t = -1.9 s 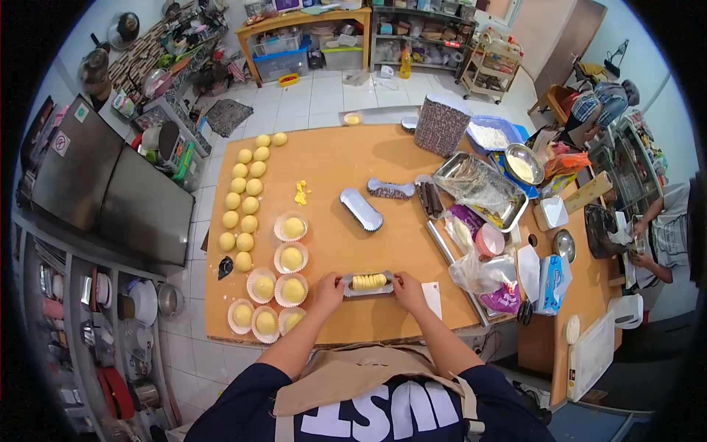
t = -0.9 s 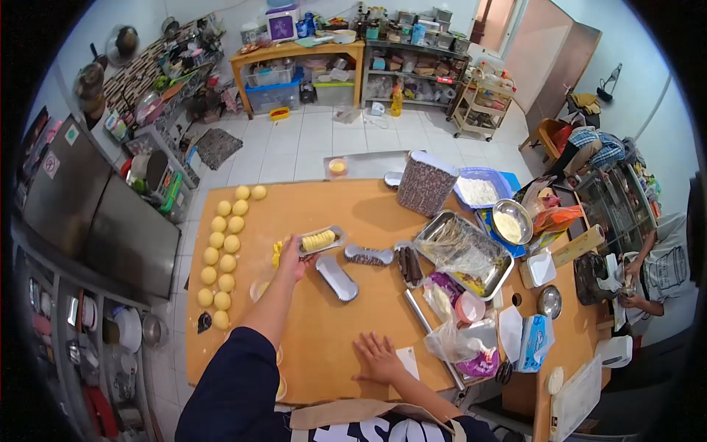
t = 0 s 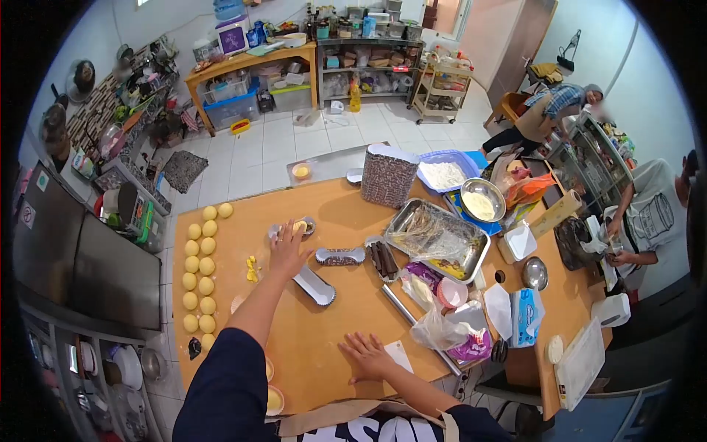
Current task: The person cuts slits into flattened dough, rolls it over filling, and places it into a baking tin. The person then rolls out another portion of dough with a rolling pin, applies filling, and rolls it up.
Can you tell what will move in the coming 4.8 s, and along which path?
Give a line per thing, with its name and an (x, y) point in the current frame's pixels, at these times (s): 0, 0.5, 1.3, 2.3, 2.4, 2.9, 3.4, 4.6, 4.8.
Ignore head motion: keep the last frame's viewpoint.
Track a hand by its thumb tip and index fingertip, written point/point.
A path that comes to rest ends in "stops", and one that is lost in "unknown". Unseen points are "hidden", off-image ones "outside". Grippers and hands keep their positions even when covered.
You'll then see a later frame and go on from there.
portion of yellow dough: (191, 323) (191, 323) (191, 323) (191, 323) (191, 323) (192, 321) (266, 351) (354, 364) (354, 364)
metal rolling pin: (421, 329) (421, 329) (421, 329) (421, 329) (421, 329) (421, 329) (416, 323) (351, 360) (351, 360)
white plastic dough scraper: (397, 357) (397, 357) (395, 354) (415, 334) stops
left hand: (311, 251)/(301, 226) (324, 405)/(318, 381) (355, 356)/(345, 332) (200, 365)/(187, 349) (197, 354)/(186, 336) (197, 326)/(192, 315) (274, 360)/(265, 340) (327, 368)/(313, 348) (319, 346)/(305, 327)
right hand: (352, 384)/(342, 344) (355, 364)/(356, 346) (399, 383)/(391, 372) (364, 373)/(359, 365) (373, 372)/(369, 365) (426, 401)/(430, 392) (437, 356)/(440, 342) (380, 365)/(376, 352) (372, 350)/(373, 331)

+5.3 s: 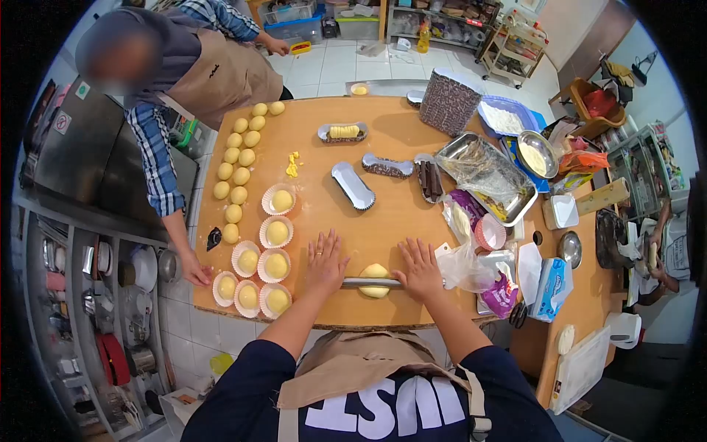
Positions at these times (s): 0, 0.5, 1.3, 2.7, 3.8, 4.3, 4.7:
metal rolling pin: (373, 282) (380, 296) (379, 306) (378, 250) (383, 229) (382, 258) (383, 285)
left hand: (347, 259)/(337, 237) (348, 289)/(342, 266) (346, 281)/(337, 258) (344, 233)/(337, 209) (347, 227)/(337, 200) (346, 264)/(337, 239) (349, 280)/(342, 255)
right hand: (395, 271)/(403, 244) (398, 300)/(405, 274) (400, 296)/(410, 272) (402, 244)/(410, 219) (403, 256)/(407, 240) (404, 278)/(410, 253) (403, 288)/(412, 260)

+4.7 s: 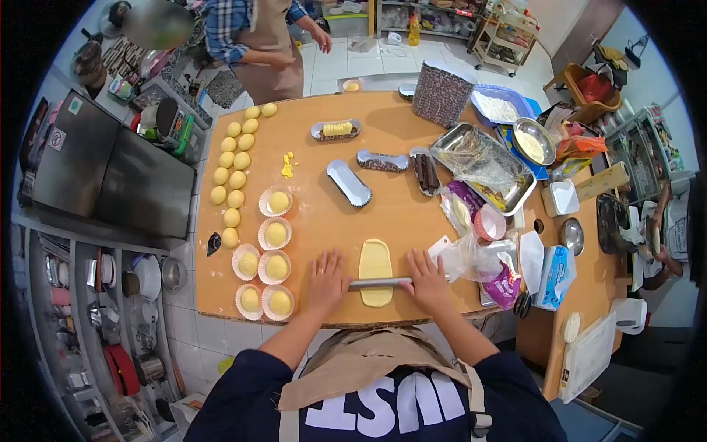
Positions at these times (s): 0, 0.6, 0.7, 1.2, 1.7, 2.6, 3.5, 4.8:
portion of yellow dough: (376, 273) (376, 273) (376, 273) (376, 273) (377, 276) (377, 296) (373, 261) (376, 271)
metal rolling pin: (380, 282) (382, 301) (383, 305) (427, 256) (451, 257) (413, 287) stops
left hand: (350, 277)/(341, 253) (352, 289)/(342, 266) (353, 305)/(344, 281) (372, 276)/(363, 247) (376, 257)/(373, 248) (373, 288)/(374, 280) (368, 285)/(368, 282) (369, 328)/(367, 302)
right hand: (404, 283)/(412, 255) (407, 296)/(412, 273) (408, 308)/(409, 288) (441, 308)/(447, 287) (463, 305)/(467, 286) (388, 286)/(386, 281) (390, 283)/(384, 280) (392, 319)/(390, 305)

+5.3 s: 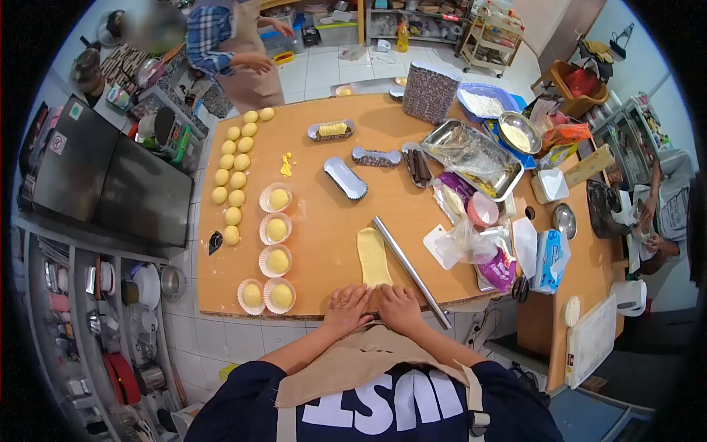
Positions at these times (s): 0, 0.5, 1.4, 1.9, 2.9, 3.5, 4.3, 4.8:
metal rolling pin: (411, 273) (411, 273) (411, 273) (412, 274) (446, 238) stops
left hand: (371, 319)/(368, 292) (369, 321)/(368, 294) (367, 322)/(365, 296) (367, 320)/(366, 293) (364, 242)/(361, 227) (363, 233)/(362, 227) (362, 234)/(356, 212) (376, 248)/(369, 217)
right hand: (381, 308)/(380, 291) (375, 314)/(376, 296) (380, 318)/(384, 298) (410, 292)/(408, 280) (379, 238)/(377, 225) (375, 235)/(375, 227) (381, 222)/(377, 206) (427, 201)/(428, 185)

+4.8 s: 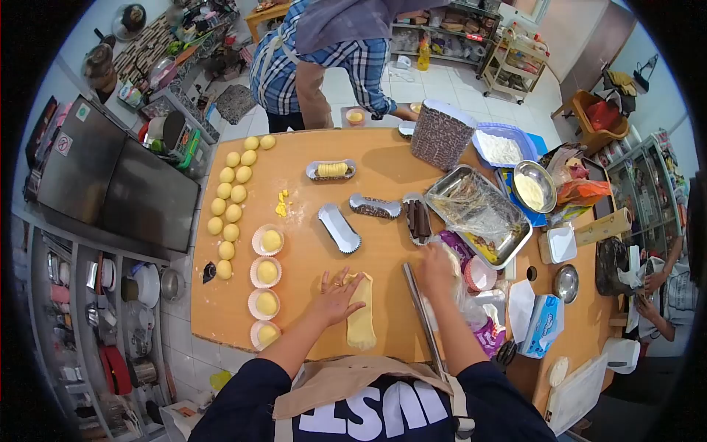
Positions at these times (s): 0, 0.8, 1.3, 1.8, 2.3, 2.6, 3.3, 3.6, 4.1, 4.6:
piping bag of cream filling: (451, 267) (440, 290) (428, 307) (420, 320) (371, 301) (368, 295) (372, 289) (377, 289) (378, 294) (364, 295)
left hand: (362, 306)/(359, 274) (369, 312)/(365, 280) (369, 311)/(366, 277) (357, 307)/(349, 274) (342, 317)/(327, 279) (341, 326)/(328, 279) stops
right hand: (423, 261)/(425, 244) (429, 291)/(432, 286) (413, 313)/(420, 303) (408, 318)/(412, 316) (363, 306)/(381, 296) (362, 302)/(378, 290) (367, 298)/(382, 290) (374, 297)/(388, 291) (373, 300)/(389, 293) (358, 304)/(374, 296)

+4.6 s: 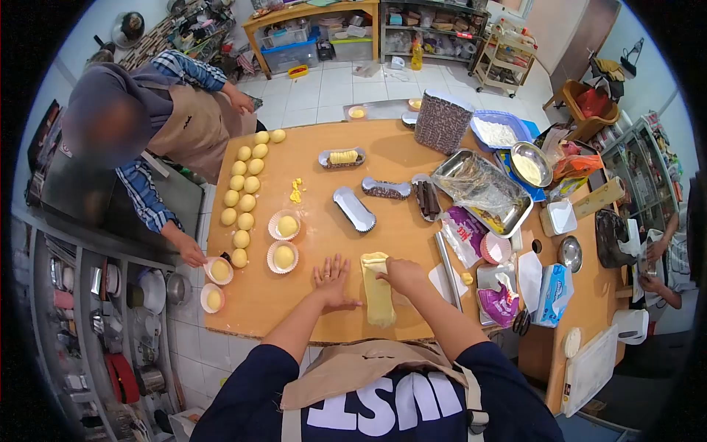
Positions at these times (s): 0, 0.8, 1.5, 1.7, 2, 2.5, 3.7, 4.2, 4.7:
piping bag of cream filling: (383, 269) (394, 266) (405, 270) (449, 266) (459, 249) (454, 261) stops
right hand: (378, 278)/(392, 270) (389, 275)/(404, 270) (403, 278)/(417, 269) (441, 267)/(455, 263) (453, 246)/(466, 241) (436, 211)/(443, 206) (386, 263)/(388, 260) (400, 253)/(397, 246) (528, 267)/(529, 266)

